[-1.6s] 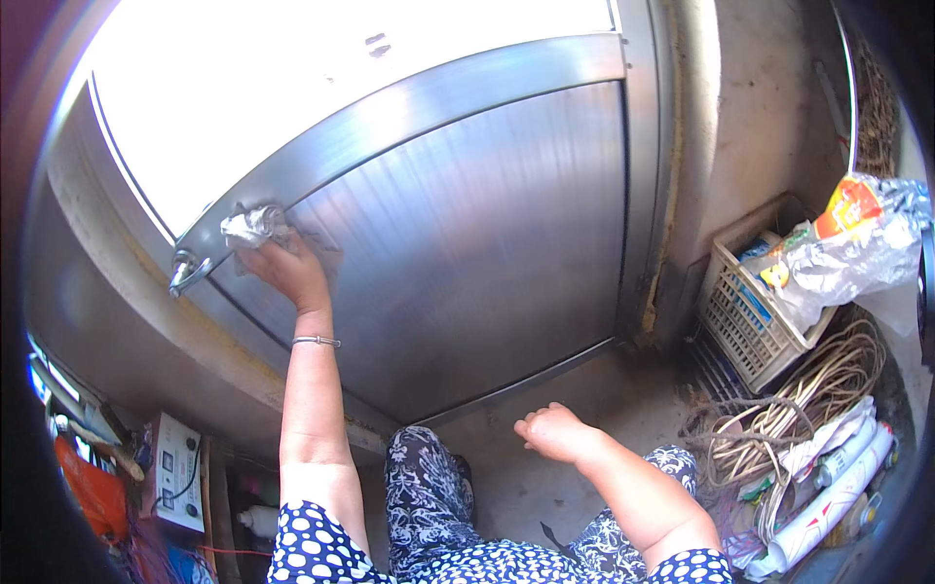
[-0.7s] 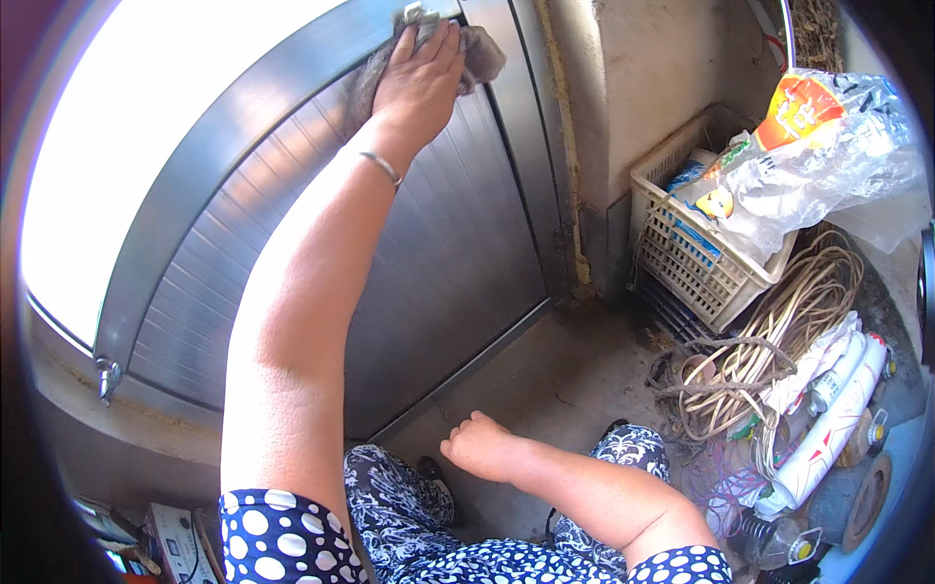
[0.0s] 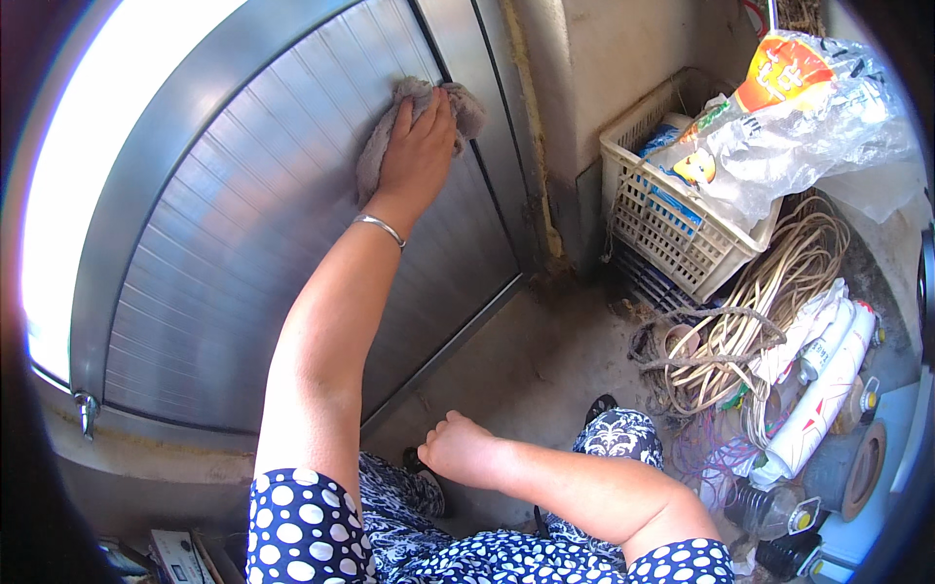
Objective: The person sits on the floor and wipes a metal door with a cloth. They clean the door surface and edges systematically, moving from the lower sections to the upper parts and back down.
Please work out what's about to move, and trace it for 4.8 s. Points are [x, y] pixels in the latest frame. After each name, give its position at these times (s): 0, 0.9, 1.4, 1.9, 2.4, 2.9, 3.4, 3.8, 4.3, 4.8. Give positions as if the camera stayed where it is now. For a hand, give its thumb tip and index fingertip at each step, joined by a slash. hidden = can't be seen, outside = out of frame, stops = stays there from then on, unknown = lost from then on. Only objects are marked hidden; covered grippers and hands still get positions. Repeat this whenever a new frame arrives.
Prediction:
grey cleaning cloth: [419, 124] [483, 255] [492, 283] [455, 213] outside [462, 114] [488, 199] [426, 24] [442, 69] [469, 144]
left hand: [440, 145]/[450, 116] [492, 270]/[502, 253] [499, 298]/[509, 287] [472, 229]/[481, 208] [413, 9]/outside [479, 132]/[491, 114] [505, 214]/[514, 202] [427, 35]/[447, 26] [456, 85]/[465, 75] [481, 160]/[491, 147]
right hand: [445, 458]/[442, 455] [503, 438]/[495, 422] [511, 433]/[497, 410] [488, 413]/[483, 400] [473, 392]/[469, 384] [477, 400]/[470, 389] [474, 412]/[468, 402] [477, 401]/[470, 392] [469, 390]/[466, 385] [473, 393]/[469, 384]

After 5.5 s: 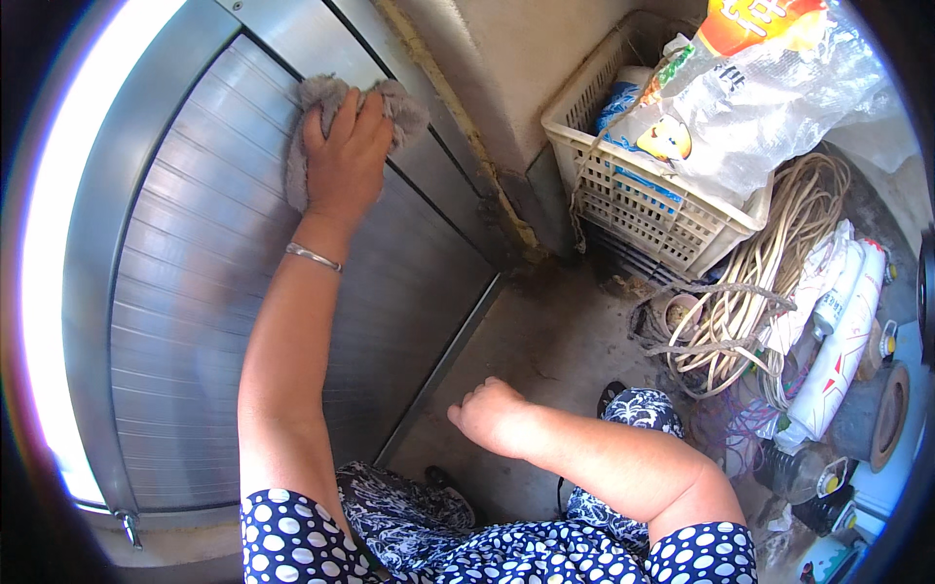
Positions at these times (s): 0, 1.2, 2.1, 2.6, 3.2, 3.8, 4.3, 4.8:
grey cleaning cloth: [351, 124] [349, 122] [276, 56] [392, 167] [309, 57] [381, 165] [212, 7] [377, 143]
left hand: [374, 139]/[384, 122] [370, 131]/[377, 120] [290, 66]/[306, 45] [412, 182]/[418, 170] [316, 73]/[333, 50] [395, 178]/[403, 162] outside [395, 155]/[402, 133]
right hand: [477, 425]/[468, 416] [474, 420]/[467, 410] [476, 423]/[467, 412] [483, 424]/[476, 414] [478, 415]/[472, 403] [475, 418]/[469, 404] [464, 403]/[462, 397] [479, 423]/[467, 410]

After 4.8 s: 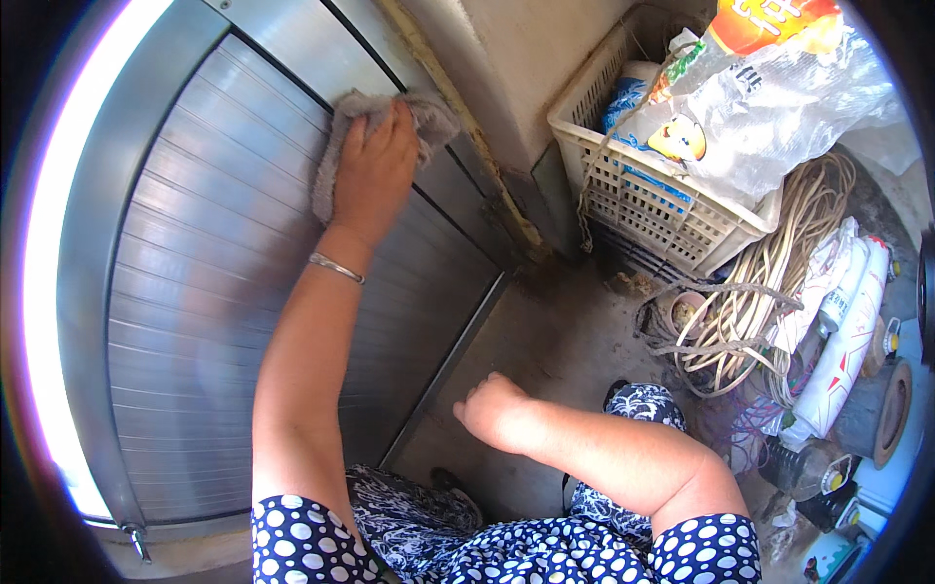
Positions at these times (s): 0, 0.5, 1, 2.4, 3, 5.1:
grey cleaning cloth: [381, 139] [459, 222] [348, 103] [464, 276] [266, 205] [268, 319]
left hand: [401, 152]/[408, 129] [480, 232]/[484, 212] [344, 130]/[363, 97] [480, 287]/[483, 275] [286, 228]/[284, 192] [282, 341]/[279, 311]
right hand: [489, 424]/[477, 412] [492, 434]/[479, 416] [482, 428]/[470, 412] [506, 449]/[490, 418] [502, 443]/[483, 412] [481, 466]/[471, 452]

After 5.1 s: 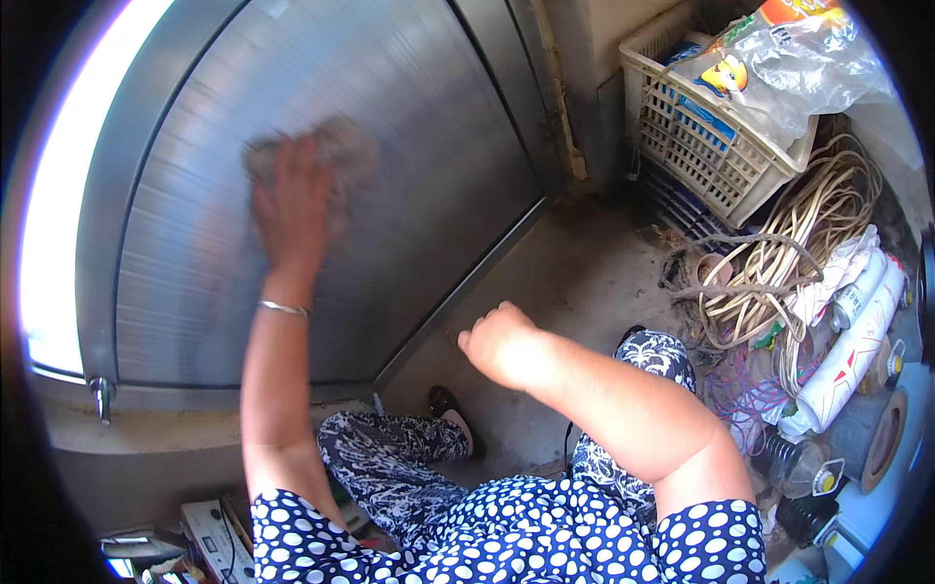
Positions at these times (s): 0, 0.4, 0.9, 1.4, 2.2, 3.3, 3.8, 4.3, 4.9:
grey cleaning cloth: [310, 169] [272, 97] [431, 214] [450, 254] [228, 179] [444, 289] [324, 225] [198, 209] [391, 285]
left hand: [317, 194]/[322, 164] [277, 119]/[291, 87] [446, 227]/[453, 203] [462, 263]/[468, 249] [234, 208]/[241, 171] [460, 293]/[466, 275] [330, 246]/[335, 231] [212, 238]/[213, 200] [400, 291]/[409, 269]
right hand: [492, 363]/[482, 348] [502, 372]/[487, 356] [504, 384]/[486, 362] [511, 387]/[496, 363] [499, 368]/[487, 354] [499, 393]/[485, 368] [504, 377]/[493, 364] [506, 373]/[488, 357] [499, 392]/[485, 374]

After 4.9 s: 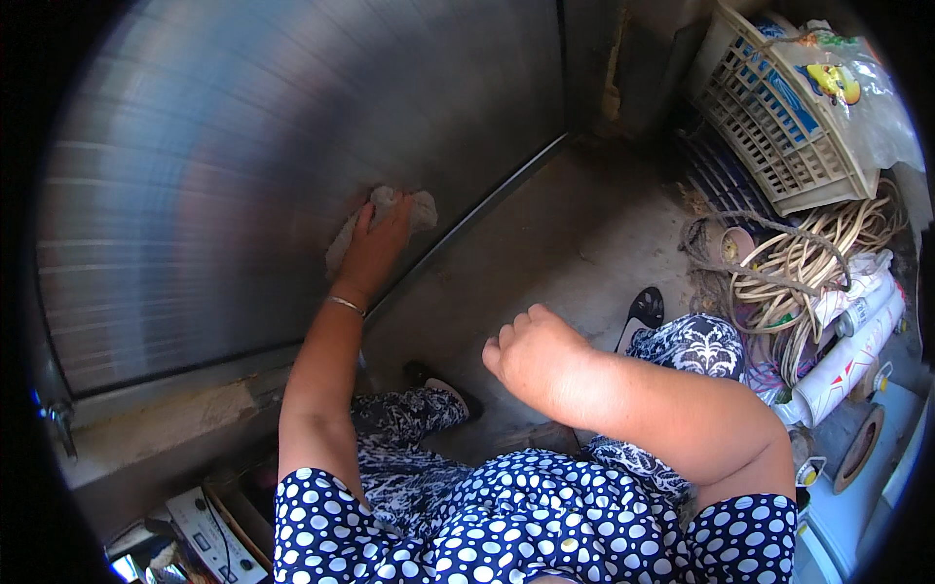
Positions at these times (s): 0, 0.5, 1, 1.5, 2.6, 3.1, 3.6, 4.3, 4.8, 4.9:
grey cleaning cloth: [380, 222] [411, 253] [258, 217] [162, 238] [371, 271] [95, 244] [220, 280] [417, 288] [308, 297] [235, 310]
left hand: [391, 229]/[404, 202] [425, 261]/[438, 239] [265, 238]/[268, 220] [191, 253]/[178, 231] [384, 285]/[392, 271] [120, 261]/[97, 236] [234, 265]/[203, 292] [401, 279]/[402, 273] [290, 284]/[276, 287] [230, 291]/[200, 301]
right hand: [528, 370]/[508, 346] [538, 375]/[517, 341] [544, 345]/[528, 320] [541, 348]/[527, 319] [532, 354]/[509, 333] [523, 330]/[507, 309] [526, 347]/[510, 320] [545, 360]/[516, 335] [534, 348]/[519, 324] [527, 347]/[512, 318]

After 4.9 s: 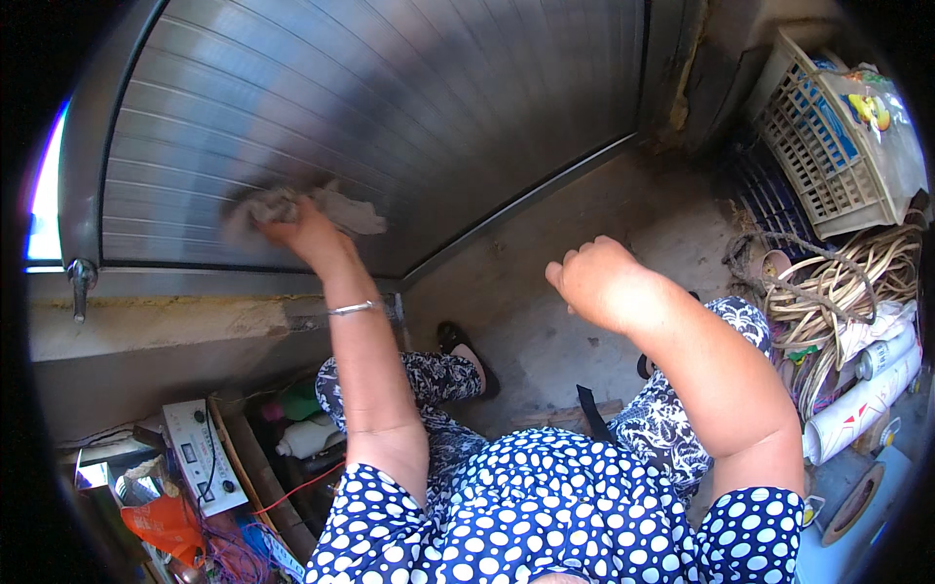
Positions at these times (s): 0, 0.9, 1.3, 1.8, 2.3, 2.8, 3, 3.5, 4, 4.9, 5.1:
grey cleaning cloth: [299, 213] [414, 244] [448, 255] [499, 247] [442, 248] [508, 270] [513, 241] outside [137, 103] [249, 247] [268, 255]
left hand: [301, 192]/[266, 197] [398, 229]/[389, 228] [434, 247]/[434, 236] [491, 260]/[499, 216] [413, 229]/[421, 198] [250, 268]/[235, 277] [267, 259]/[257, 253] [271, 268]/[263, 256] [267, 262]/[263, 247] [279, 264]/[269, 247] [278, 266]/[268, 247]
right hand: [578, 303]/[569, 273] [586, 308]/[566, 285] [575, 295]/[560, 275] [498, 197]/[500, 142] [449, 283]/[428, 202] [507, 277]/[488, 236] [519, 252]/[495, 208] unknown

